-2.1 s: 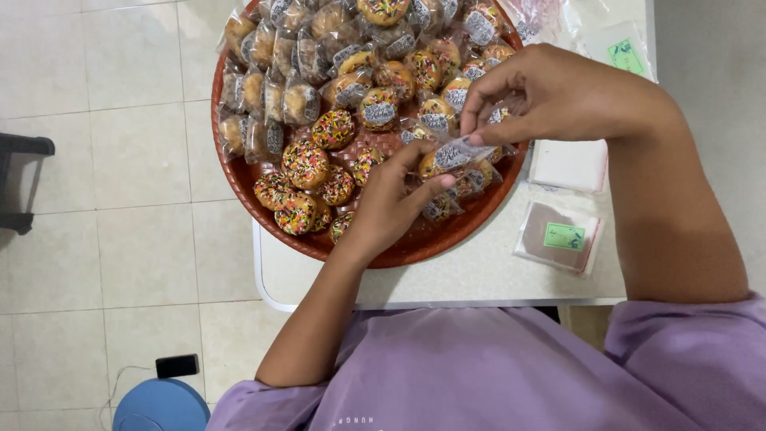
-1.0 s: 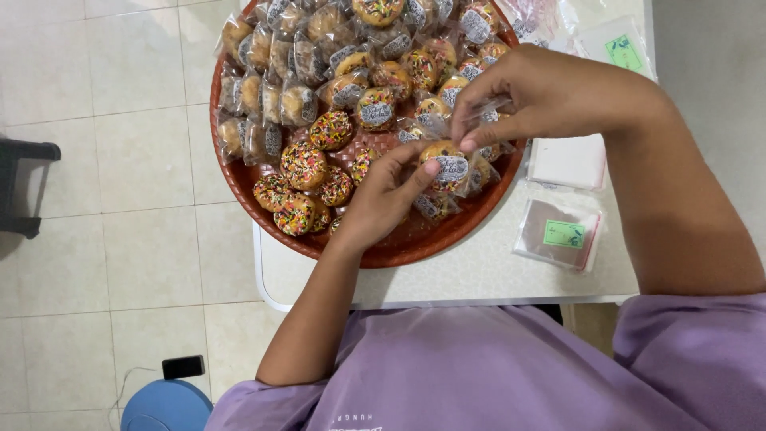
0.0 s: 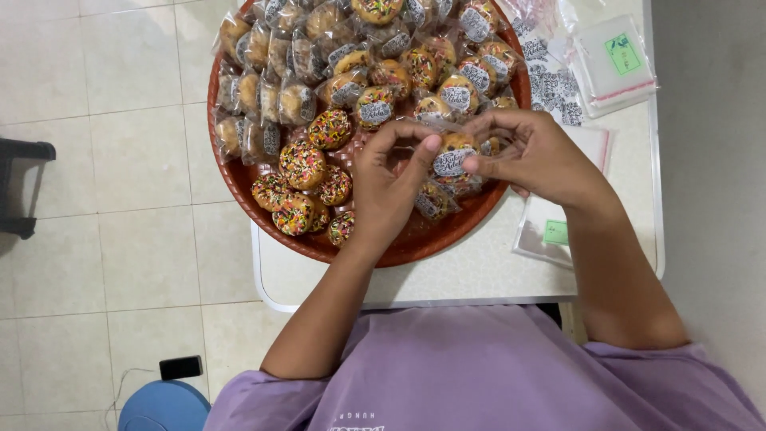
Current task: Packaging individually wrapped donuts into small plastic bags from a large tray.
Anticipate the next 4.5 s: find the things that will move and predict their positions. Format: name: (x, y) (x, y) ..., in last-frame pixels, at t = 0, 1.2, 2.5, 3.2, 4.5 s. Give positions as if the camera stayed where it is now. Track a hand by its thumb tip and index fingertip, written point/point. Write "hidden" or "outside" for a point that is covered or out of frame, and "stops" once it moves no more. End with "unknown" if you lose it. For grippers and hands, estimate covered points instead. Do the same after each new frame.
bagged sprinkle donut: (454, 156) (458, 159) (433, 162) (438, 154) (449, 143)
black-and-white label sticker: (454, 162) hidden (431, 171) (438, 162) hidden
left hand: (442, 139)/(439, 133) (441, 144)/(436, 143) (405, 138)/(407, 143) (404, 132)/(407, 135) (416, 133)/(414, 151)
right hand: (466, 158)/(461, 130) (445, 159)/(447, 142) (604, 58)/(593, 73) (466, 126)/(462, 129) (488, 124)/(471, 136)

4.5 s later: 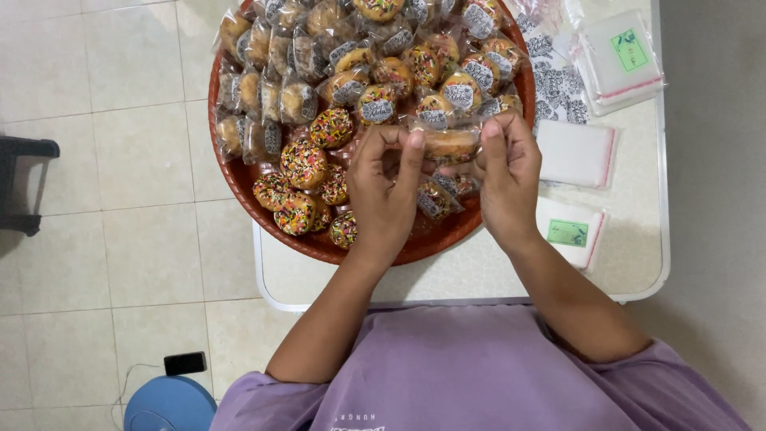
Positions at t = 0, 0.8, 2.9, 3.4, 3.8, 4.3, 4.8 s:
bagged sprinkle donut: (450, 144) (451, 131) (469, 17) (465, 20) (461, 23) (455, 28) (455, 28)
bagged sprinkle donut: (442, 49) (442, 49) (442, 49) (442, 49) (442, 107) (443, 191) (404, 170)
left hand: (417, 135)/(415, 152) (417, 135)/(414, 166) (399, 167)/(406, 159) (399, 168)/(408, 161) (406, 161)/(408, 148) (458, 198)/(459, 170) (417, 175)/(419, 157)
right hand: (490, 124)/(473, 136) (488, 127)/(492, 157) (465, 8)/(483, 9) (448, 27)/(457, 14) unknown

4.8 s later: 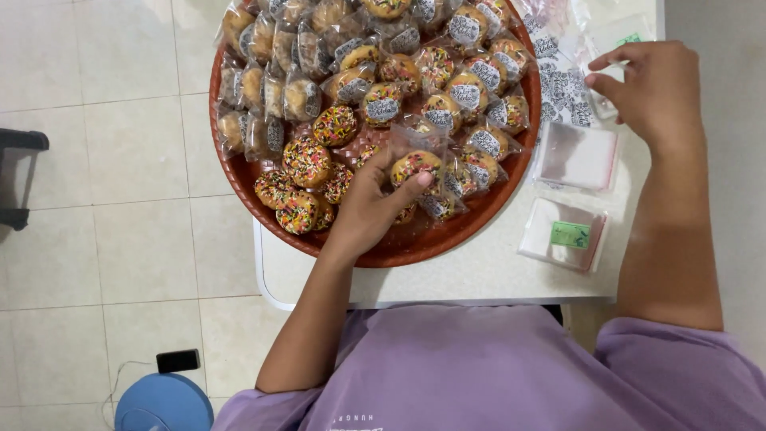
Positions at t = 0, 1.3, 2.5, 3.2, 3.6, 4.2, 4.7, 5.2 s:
bagged sprinkle donut: (416, 170) (445, 177) (445, 176) (447, 179) (447, 181) (463, 161) stops
black-and-white label sticker: hidden (495, 133) (461, 174) (456, 179) (457, 184) hidden hidden hidden
left hand: (427, 175)/(428, 156) (462, 193)/(459, 159) (461, 186)/(462, 160) (459, 188)/(463, 163) (456, 179)/(463, 158) (453, 164)/(456, 147) stops
right hand: (586, 74)/(591, 69) (504, 134)/(522, 139) (482, 171)/(466, 154) (475, 179)/(454, 164) (474, 176)/(455, 163) (481, 153)/(489, 151) (523, 100)/(511, 106) (543, 67)/(513, 99)

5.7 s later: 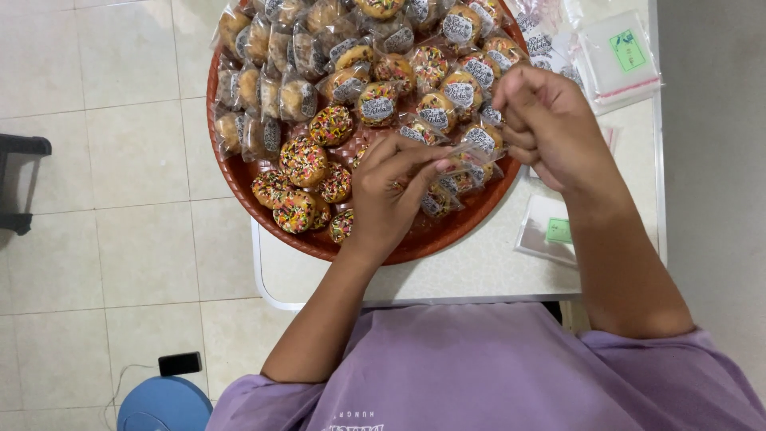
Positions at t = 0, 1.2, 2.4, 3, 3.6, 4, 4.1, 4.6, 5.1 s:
bagged sprinkle donut: (455, 166) (453, 171) (448, 175) (440, 175) (441, 179) (428, 164) (426, 166) (429, 167) (435, 169)
left hand: (447, 162)/(449, 148) (441, 154)/(446, 144) (439, 155)/(440, 151) (433, 151)/(433, 143) (441, 158)/(435, 157) (416, 149)/(413, 153) (405, 145)/(404, 150) (401, 143)/(401, 146) (407, 142)/(408, 145)
right hand: (505, 83)/(497, 110) (447, 159)/(448, 154) (444, 157)/(438, 153) (439, 148)/(437, 150) (443, 154)/(442, 167) (500, 110)/(505, 120) (529, 91)/(533, 102) (546, 88)/(514, 97) (536, 90)/(510, 120)

